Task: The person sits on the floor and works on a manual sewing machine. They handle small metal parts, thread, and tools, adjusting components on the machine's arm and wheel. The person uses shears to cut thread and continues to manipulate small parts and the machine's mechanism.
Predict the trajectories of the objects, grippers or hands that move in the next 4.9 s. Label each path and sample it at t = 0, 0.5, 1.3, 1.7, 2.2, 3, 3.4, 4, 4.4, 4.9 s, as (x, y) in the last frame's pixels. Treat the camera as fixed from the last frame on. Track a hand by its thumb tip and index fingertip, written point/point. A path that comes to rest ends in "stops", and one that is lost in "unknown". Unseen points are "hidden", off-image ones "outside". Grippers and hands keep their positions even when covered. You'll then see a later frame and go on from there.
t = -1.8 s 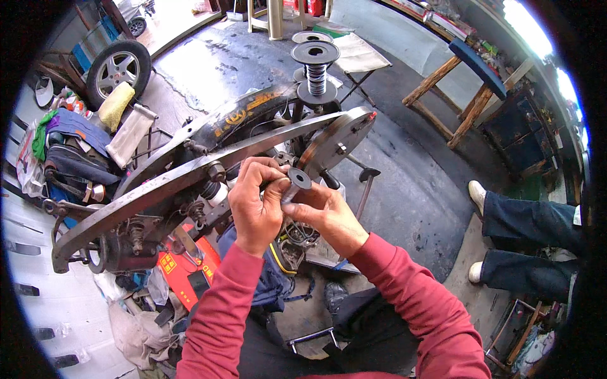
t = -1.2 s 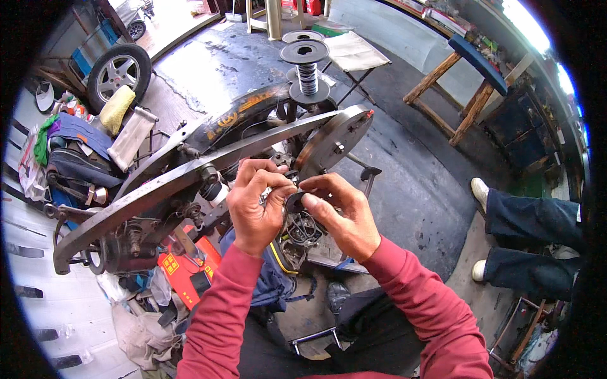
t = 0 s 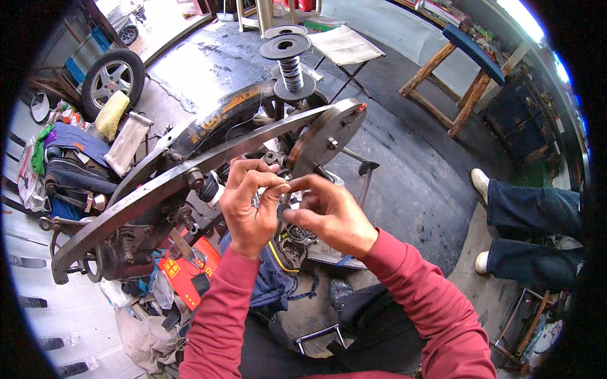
right hand: (286, 216)/(284, 195) (281, 296)/(277, 289) (327, 238)/(332, 214) (317, 187)/(325, 174) (341, 148)/(341, 143) (326, 177)/(330, 173) (346, 155)/(349, 153) (318, 185)/(321, 176) (348, 150)/(349, 152) (358, 130)/(358, 136)

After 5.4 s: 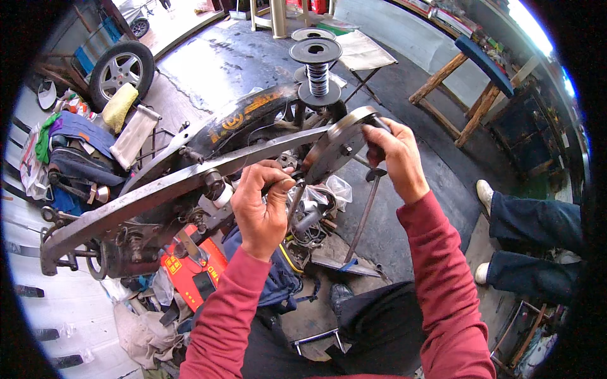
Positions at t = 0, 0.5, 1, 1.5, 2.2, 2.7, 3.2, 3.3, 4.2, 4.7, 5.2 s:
right hand: (367, 133)/(362, 140) (327, 172)/(325, 172) (320, 192)/(323, 187) (339, 177)/(342, 173) (313, 208)/(321, 201) (297, 204)/(291, 203) (332, 201)/(347, 194) (341, 179)/(356, 176) (369, 144)/(376, 146) (368, 129)/(368, 140) (315, 176)/(298, 192)

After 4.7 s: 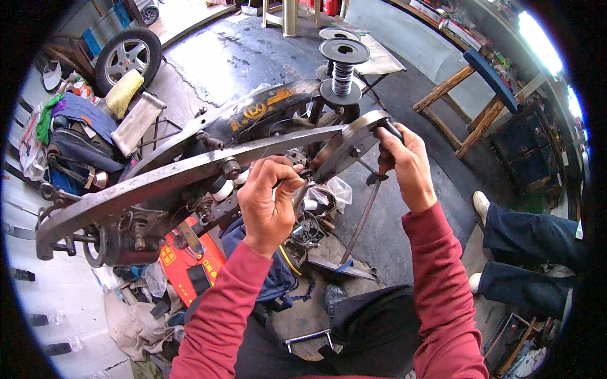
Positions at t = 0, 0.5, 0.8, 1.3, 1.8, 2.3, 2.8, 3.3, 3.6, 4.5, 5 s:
left hand: (298, 174)/(293, 177) (294, 172)/(290, 178) (288, 170)/(286, 176) (293, 177)/(287, 181) (305, 185)/(296, 186) (307, 193)/(300, 191) (300, 224)/(291, 222) (308, 342)/(325, 326) (331, 310)/(318, 277) (305, 314)/(309, 315) (319, 319)/(322, 316)
right hand: (378, 133)/(376, 143) (322, 175)/(304, 189) (326, 208)/(321, 214) (293, 221)/(295, 220) (279, 217)/(281, 216) (281, 220)/(284, 220) (284, 224)/(286, 222) (322, 215)/(325, 210) (333, 285)/(332, 275) (324, 321)/(320, 316) (330, 318)/(325, 314)

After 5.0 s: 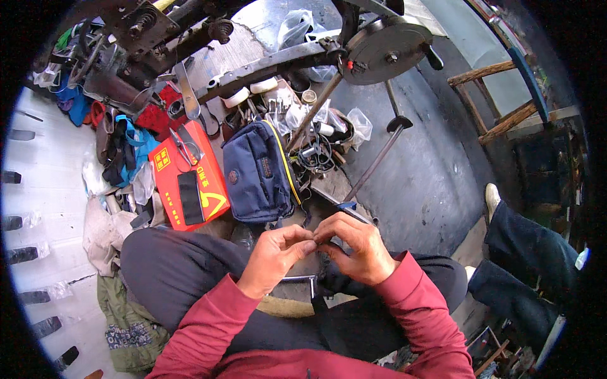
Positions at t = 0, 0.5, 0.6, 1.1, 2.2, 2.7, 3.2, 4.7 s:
tiny metal bobbin: (314, 238) (309, 236) (310, 238) (315, 240) (317, 240) (298, 231) (306, 237) (291, 221)
left hand: (313, 245)/(317, 243) (300, 239)/(303, 233) (301, 240)/(304, 234) (305, 243)/(307, 237) (308, 244)/(311, 235) (288, 229)/(295, 230) (299, 240)/(301, 234) (285, 223)/(289, 224)
right hand: (326, 247)/(323, 238) (319, 248)/(315, 227) (318, 250)/(315, 231) (318, 247)/(320, 239) (321, 244)/(321, 239) (325, 228)/(323, 229) (310, 243)/(307, 234) (313, 235)/(311, 236)

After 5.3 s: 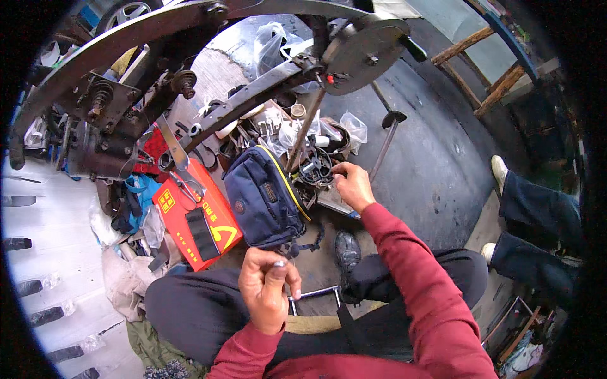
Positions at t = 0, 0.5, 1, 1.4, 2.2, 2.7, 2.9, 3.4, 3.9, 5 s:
tiny metal bobbin: (279, 264) (245, 277) (254, 282) (255, 281) (252, 275) (213, 281) (201, 278) (190, 324) (199, 346) (266, 344)
large dark metal shears: hidden hidden hidden hidden (379, 169) (478, 165) (453, 197) (279, 337) (264, 338) (305, 314)
left hand: (279, 262)/(275, 265) (244, 275)/(243, 272) (253, 281)/(251, 278) (253, 279)/(253, 276) (254, 276)/(252, 275) (214, 282)/(212, 283) (202, 282)/(198, 279) (189, 326)/(189, 320) (200, 349)/(199, 340) (267, 334)/(269, 338)
right hand: (337, 177)/(335, 171) (320, 176)/(327, 162) (339, 192)/(344, 180) (317, 172)/(326, 162) (367, 182)/(370, 170) (460, 149)/(469, 150) (423, 210)/(424, 199) (285, 352)/(289, 351) (266, 361)/(277, 346) (272, 349)/(280, 325)

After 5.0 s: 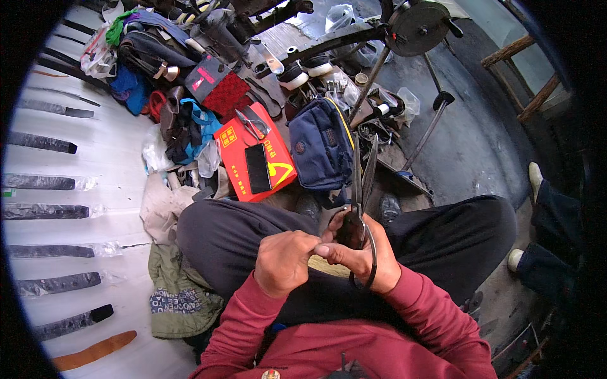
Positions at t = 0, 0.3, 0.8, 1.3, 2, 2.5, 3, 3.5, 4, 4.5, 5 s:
tiny metal bobbin: (310, 248) (325, 252) (328, 256) (329, 257) (339, 247) (336, 246) (340, 253) (341, 251) (343, 251) (341, 254) (343, 258)
large dark metal shears: (358, 216) (369, 222) (372, 225) (376, 233) (388, 241) (387, 231) (386, 234) (386, 243) stops
left hand: (313, 241)/(315, 242) (321, 249)/(320, 245) (328, 254)/(321, 250) (326, 255)/(322, 248) (333, 246)/(334, 237) (328, 245)/(330, 240) (334, 247)/(335, 244) (335, 249)/(334, 241) (338, 250)/(335, 238) (331, 249)/(335, 246) (326, 257)/(338, 249)
right hand: (318, 250)/(330, 229) (329, 255)/(338, 232) (335, 258)/(341, 237) (333, 261)/(338, 246) (345, 252)/(365, 242) (342, 250)/(359, 236) (344, 255)/(353, 241) (347, 254)/(363, 245) (348, 257)/(370, 244) (346, 261)/(371, 244) (344, 263)/(368, 248)

